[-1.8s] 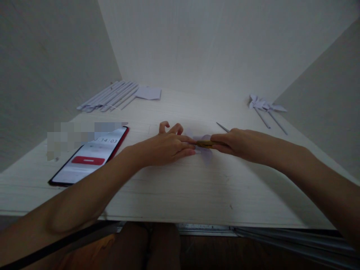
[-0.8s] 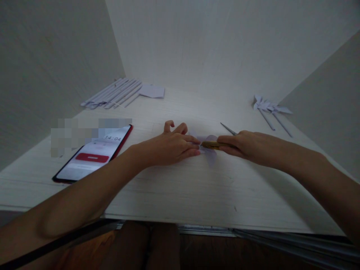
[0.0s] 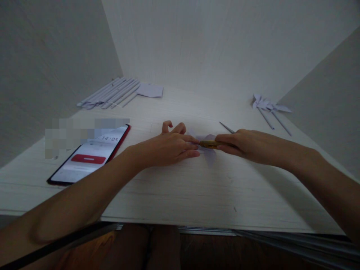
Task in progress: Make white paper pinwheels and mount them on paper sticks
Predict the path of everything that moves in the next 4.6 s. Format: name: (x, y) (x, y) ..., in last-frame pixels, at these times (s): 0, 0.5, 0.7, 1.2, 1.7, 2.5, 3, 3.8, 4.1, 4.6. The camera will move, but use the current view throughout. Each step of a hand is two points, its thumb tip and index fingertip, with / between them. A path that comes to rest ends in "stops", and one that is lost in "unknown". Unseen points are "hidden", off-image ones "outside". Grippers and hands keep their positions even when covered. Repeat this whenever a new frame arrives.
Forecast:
yellow utility knife: (213, 144) (212, 144) (212, 144) (212, 144) (214, 145) (232, 150) (221, 148) (216, 148) (212, 146) (211, 148)
left hand: (199, 155)/(201, 149) (199, 155)/(202, 150) (199, 155)/(202, 150) (199, 153)/(202, 148) (199, 154)/(200, 151) (202, 161)/(199, 152) (207, 168)/(201, 150) stops
right hand: (219, 148)/(220, 150) (219, 148)/(220, 151) (219, 148)/(220, 150) (218, 149)/(218, 151) (222, 150)/(219, 150) (227, 146)/(233, 159) (213, 147)/(221, 155) (214, 148)/(221, 155) (214, 151)/(218, 153) (223, 154)/(215, 155)

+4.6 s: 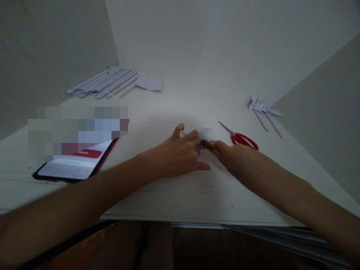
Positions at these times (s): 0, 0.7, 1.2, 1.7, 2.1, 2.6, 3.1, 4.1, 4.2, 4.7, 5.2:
yellow utility knife: (211, 146) (213, 146) (213, 146) (212, 145) (213, 146) (212, 145) (212, 146) (212, 146) (218, 140) (183, 103) (179, 113)
right hand: (223, 153)/(214, 153) (219, 149)/(218, 151) (214, 148)/(218, 154) (213, 147)/(217, 153) (214, 147)/(219, 156) (212, 147)/(219, 154) (212, 148)/(214, 153) (216, 151)/(215, 154) (220, 145)/(222, 149) (187, 100)/(183, 103) (180, 102)/(176, 103)

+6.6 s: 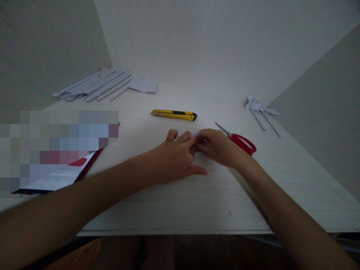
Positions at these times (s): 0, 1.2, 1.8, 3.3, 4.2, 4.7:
left hand: (206, 172)/(196, 151) (206, 173)/(195, 153) (205, 173)/(196, 152) (205, 171)/(194, 153) (201, 150)/(195, 155) (196, 142)/(187, 138)
right hand: (198, 144)/(197, 147) (216, 124)/(216, 130) (207, 140)/(195, 139) (204, 144)/(195, 144) (204, 147)/(197, 150) (209, 151)/(196, 151)

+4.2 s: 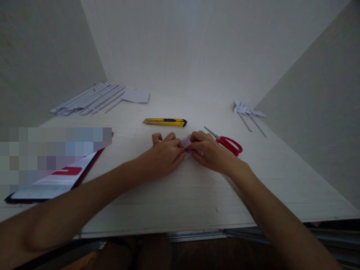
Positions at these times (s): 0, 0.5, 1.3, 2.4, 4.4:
white paper pinwheel: (187, 147) (185, 147) (185, 150) (194, 129) (184, 128)
left hand: (188, 153)/(185, 158) (185, 146)/(178, 143) (188, 149)/(186, 145) (191, 132)/(190, 129) (184, 131)/(186, 126)
right hand: (192, 151)/(186, 153) (197, 154)/(186, 155) (201, 156)/(185, 153) (215, 128)/(210, 116) (182, 110)/(184, 113)

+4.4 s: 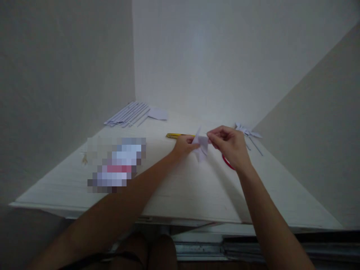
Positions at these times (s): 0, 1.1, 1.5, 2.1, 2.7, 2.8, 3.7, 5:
right hand: (207, 134)/(207, 135) (203, 145)/(203, 147) (202, 146)/(203, 148) (203, 147)/(205, 150) (203, 147)/(206, 150) (203, 147)/(206, 150) (202, 149)/(203, 151) (197, 150)/(200, 152)

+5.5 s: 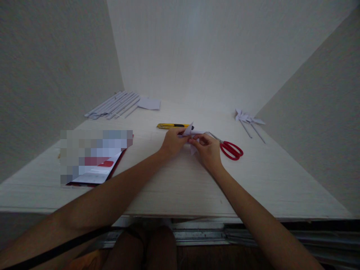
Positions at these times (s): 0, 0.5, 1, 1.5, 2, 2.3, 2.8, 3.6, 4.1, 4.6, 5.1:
white paper pinwheel: (191, 136) (192, 134) (192, 134) (192, 134) (193, 134) (192, 133) (194, 132) (197, 128) (198, 116) (178, 113) (182, 117)
left hand: (192, 137)/(194, 134) (191, 137)/(192, 134) (191, 137)/(193, 134) (191, 137)/(193, 133) (192, 137)/(193, 134) (191, 137)/(194, 132) (194, 136)/(195, 131) (190, 118)/(192, 123) (169, 102)/(174, 101) (135, 107)/(135, 109) (131, 103)/(130, 99)
right hand: (190, 140)/(193, 142) (190, 139)/(194, 141) (191, 139)/(194, 141) (192, 138)/(193, 140) (192, 138)/(194, 139) (191, 138)/(195, 140) (195, 136)/(206, 136) (204, 132)/(212, 127) (207, 117)/(220, 110) (185, 107)/(197, 103) (189, 111)/(200, 106)

